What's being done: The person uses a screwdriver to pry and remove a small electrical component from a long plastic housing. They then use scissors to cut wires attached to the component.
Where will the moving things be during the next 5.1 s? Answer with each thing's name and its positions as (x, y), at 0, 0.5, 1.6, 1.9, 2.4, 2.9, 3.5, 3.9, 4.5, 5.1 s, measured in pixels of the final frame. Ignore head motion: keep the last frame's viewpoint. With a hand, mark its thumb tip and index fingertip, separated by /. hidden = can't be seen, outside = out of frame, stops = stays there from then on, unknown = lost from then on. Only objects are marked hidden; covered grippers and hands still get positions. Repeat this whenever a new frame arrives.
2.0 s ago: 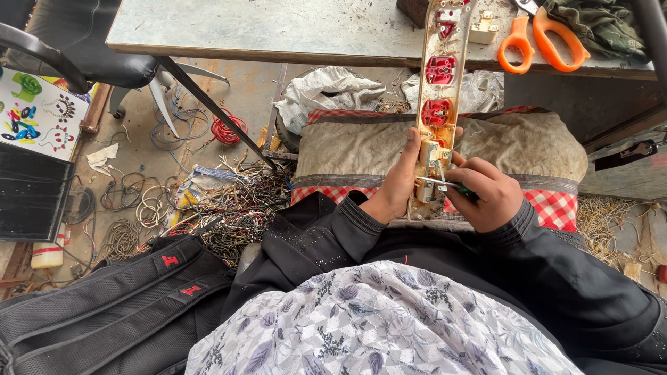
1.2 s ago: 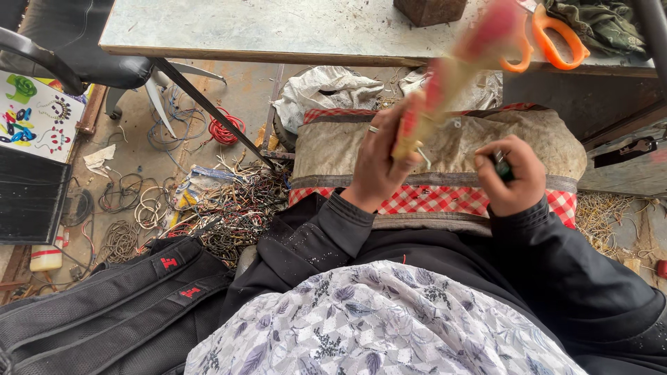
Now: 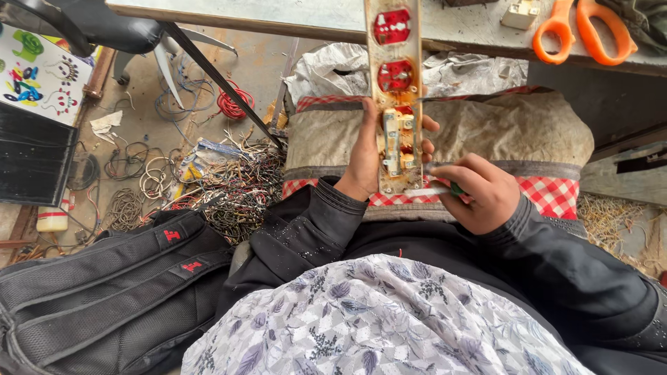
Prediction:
cream power strip housing with red sockets: (395, 68) (390, 71) (395, 67) (373, 70) (368, 40) (365, 49) outside outside stops
green-handled screwdriver: (446, 190) (440, 196) (521, 146) (504, 140) (514, 136) (476, 130) (503, 159) (519, 176) (493, 166) (500, 160)
cream socket component with metal strips: (399, 141) (396, 140) (464, 154) (457, 159) (470, 152) (444, 155) (473, 174) (491, 186) (451, 152) (460, 147)
left hand: (360, 99)/(421, 91) (355, 97)/(420, 86) (395, 123)/(417, 111) (351, 103)/(404, 81) (343, 108)/(380, 91) (315, 110)/(387, 111) (623, 171)/(633, 132) (546, 135)/(554, 96) (456, 147)/(446, 139) (449, 150)/(458, 147)
right hand: (438, 191)/(435, 172) (434, 193)/(431, 177) (495, 142)/(491, 139) (480, 142)/(474, 139) (491, 139)/(486, 130) (462, 140)/(459, 135) (330, 150)/(328, 142) (506, 157)/(498, 154) (468, 177)/(478, 167) (481, 164)/(482, 159)

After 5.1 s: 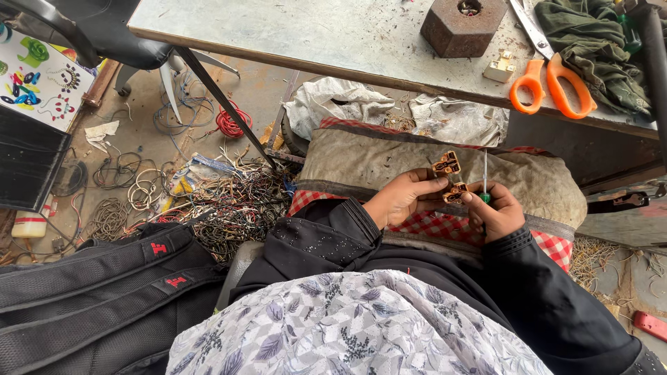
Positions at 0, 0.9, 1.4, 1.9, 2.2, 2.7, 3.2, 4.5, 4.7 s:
green-handled screwdriver: (485, 193) (463, 197) (482, 194) (503, 189) (495, 186) (498, 181) (497, 182) (444, 217) (452, 214)
cream socket component with metal strips: (450, 178) (466, 193) (448, 168) (453, 176) (458, 181) (454, 174) (446, 188) (424, 169) (435, 172)
left hand: (441, 179)/(448, 178) (459, 204)/(461, 185) (441, 170)/(445, 166) (435, 165)/(452, 168) (450, 181)/(458, 170) (460, 195)/(469, 155) (443, 165)/(470, 168) (425, 158)/(436, 144) (431, 159)/(441, 148)
right hand: (468, 195)/(469, 190) (460, 203)/(456, 198) (471, 198)/(471, 185) (479, 195)/(492, 176) (472, 198)/(494, 170) (486, 188)/(485, 176) (484, 190)/(481, 186) (452, 222)/(444, 205) (451, 220)/(451, 197)

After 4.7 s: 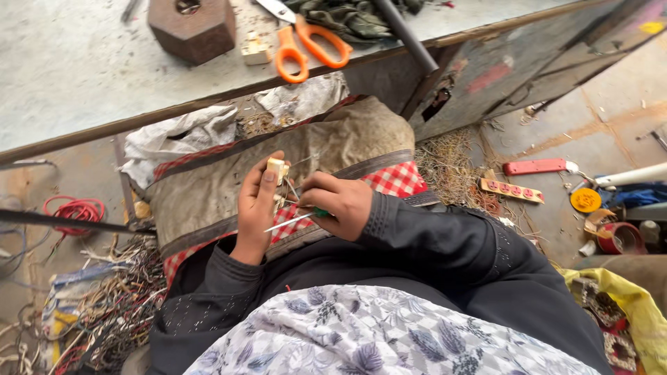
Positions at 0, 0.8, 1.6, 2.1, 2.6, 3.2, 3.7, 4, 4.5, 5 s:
green-handled screwdriver: (311, 215) (324, 202) (337, 166) (341, 154) (326, 205) (323, 221) (300, 205) (302, 187) (261, 40) (246, 41)
cream socket component with metal strips: (278, 183) (300, 184) (308, 190) (302, 187) (300, 193) (286, 182) (276, 185) (255, 187) (259, 175) (236, 171)
left hand: (269, 172)/(277, 155) (293, 179)/(308, 165) (300, 182)/(320, 168) (284, 175)/(313, 165) (287, 178)/(314, 168) (262, 168)/(293, 158) (249, 168)/(286, 156) (228, 173)/(260, 159) (239, 165)/(265, 156) (213, 162)/(232, 150)
right hand: (315, 219)/(299, 201) (328, 203)/(310, 182) (328, 171)/(325, 166) (331, 165)/(331, 148) (340, 195)/(325, 188) (337, 216)/(324, 197) (318, 209)/(308, 185) (332, 185)/(317, 167) (299, 42)/(296, 15) (328, 56)/(341, 46)

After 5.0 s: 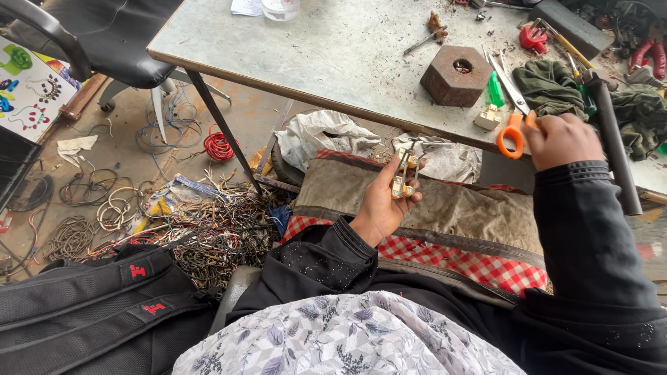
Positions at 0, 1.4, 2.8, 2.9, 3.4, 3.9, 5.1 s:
cream socket component with metal strips: (404, 174) (404, 172) (400, 165) (397, 164) (393, 163) (408, 172) (422, 139)
orange-handled scissors: (523, 109) (557, 160) (478, 214) (482, 211) (478, 216) (466, 225) (477, 208)
left hand: (393, 157)/(412, 157) (394, 154)/(420, 151) (388, 147)/(423, 139) (385, 146)/(419, 137) (379, 140)/(416, 130) (394, 149)/(432, 151) (423, 170)/(413, 139)
right hand: (528, 132)/(540, 130) (559, 198)/(536, 177) (493, 238)/(502, 223) (486, 237)/(505, 222) (479, 239)/(502, 229) (465, 254)/(483, 236) (469, 238)/(483, 230)

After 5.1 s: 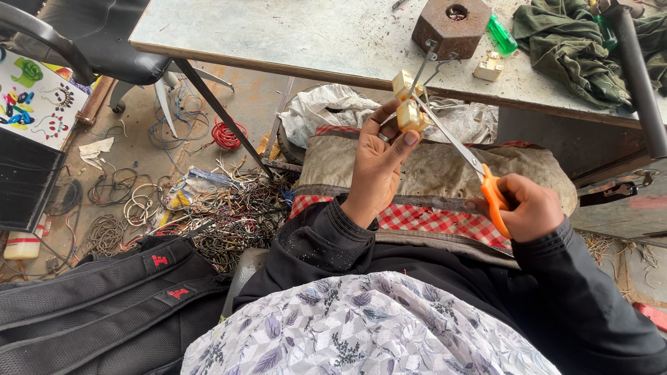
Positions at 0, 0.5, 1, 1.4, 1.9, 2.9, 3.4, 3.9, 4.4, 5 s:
cream socket component with metal strips: (409, 101) (426, 113) (434, 126) (438, 130) (426, 123) (444, 147) (444, 144) (441, 145) (415, 128) (414, 122)
orange-handled scissors: (482, 171) (494, 160) (497, 167) (492, 168) (472, 181) (473, 181) (464, 188) (471, 189) (465, 190) (464, 191)
left hand: (411, 136)/(400, 102) (389, 126)/(402, 132) (398, 132)/(410, 132) (408, 142)/(417, 133) (405, 138)/(412, 111) (430, 165)/(431, 130) (431, 166)/(429, 131) (434, 169)/(435, 133) (383, 134)/(402, 109) (409, 152)/(404, 124)
right hand: (475, 204)/(490, 194) (507, 183)/(524, 177) (480, 195)/(527, 174) (480, 193)/(521, 183) (467, 219)/(487, 203) (459, 214)/(489, 199) (448, 233)/(472, 220) (466, 232)/(465, 213) (452, 227)/(485, 200) (463, 239)/(468, 225)

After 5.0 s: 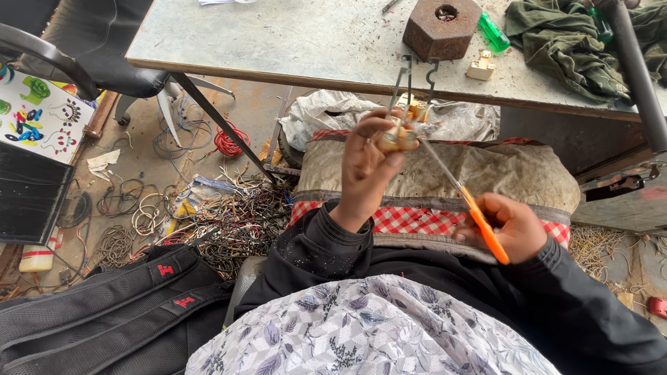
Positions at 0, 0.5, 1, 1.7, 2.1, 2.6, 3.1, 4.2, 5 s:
cream socket component with metal strips: (404, 125) (404, 125) (387, 120) (418, 142) (418, 142) (425, 144) (430, 147) (382, 149) (423, 143)
orange-handled scissors: (463, 191) (479, 182) (470, 178) (464, 170) (471, 164) (479, 168) (481, 177) (476, 189) (529, 203)
left hand: (401, 155)/(395, 127) (379, 140)/(380, 111) (361, 141)/(361, 113) (391, 161)/(394, 136) (397, 173)/(391, 146) (396, 166)/(395, 141) (414, 175)/(409, 147) (364, 136)/(388, 127) (401, 133)/(439, 110)
right hand: (463, 239)/(467, 224) (470, 215)/(500, 199) (460, 213)/(490, 197) (458, 200)/(487, 186) (460, 193)/(496, 171) (477, 207)/(505, 173) (477, 207)/(506, 194) (479, 206)/(507, 194) (509, 223)/(550, 212)

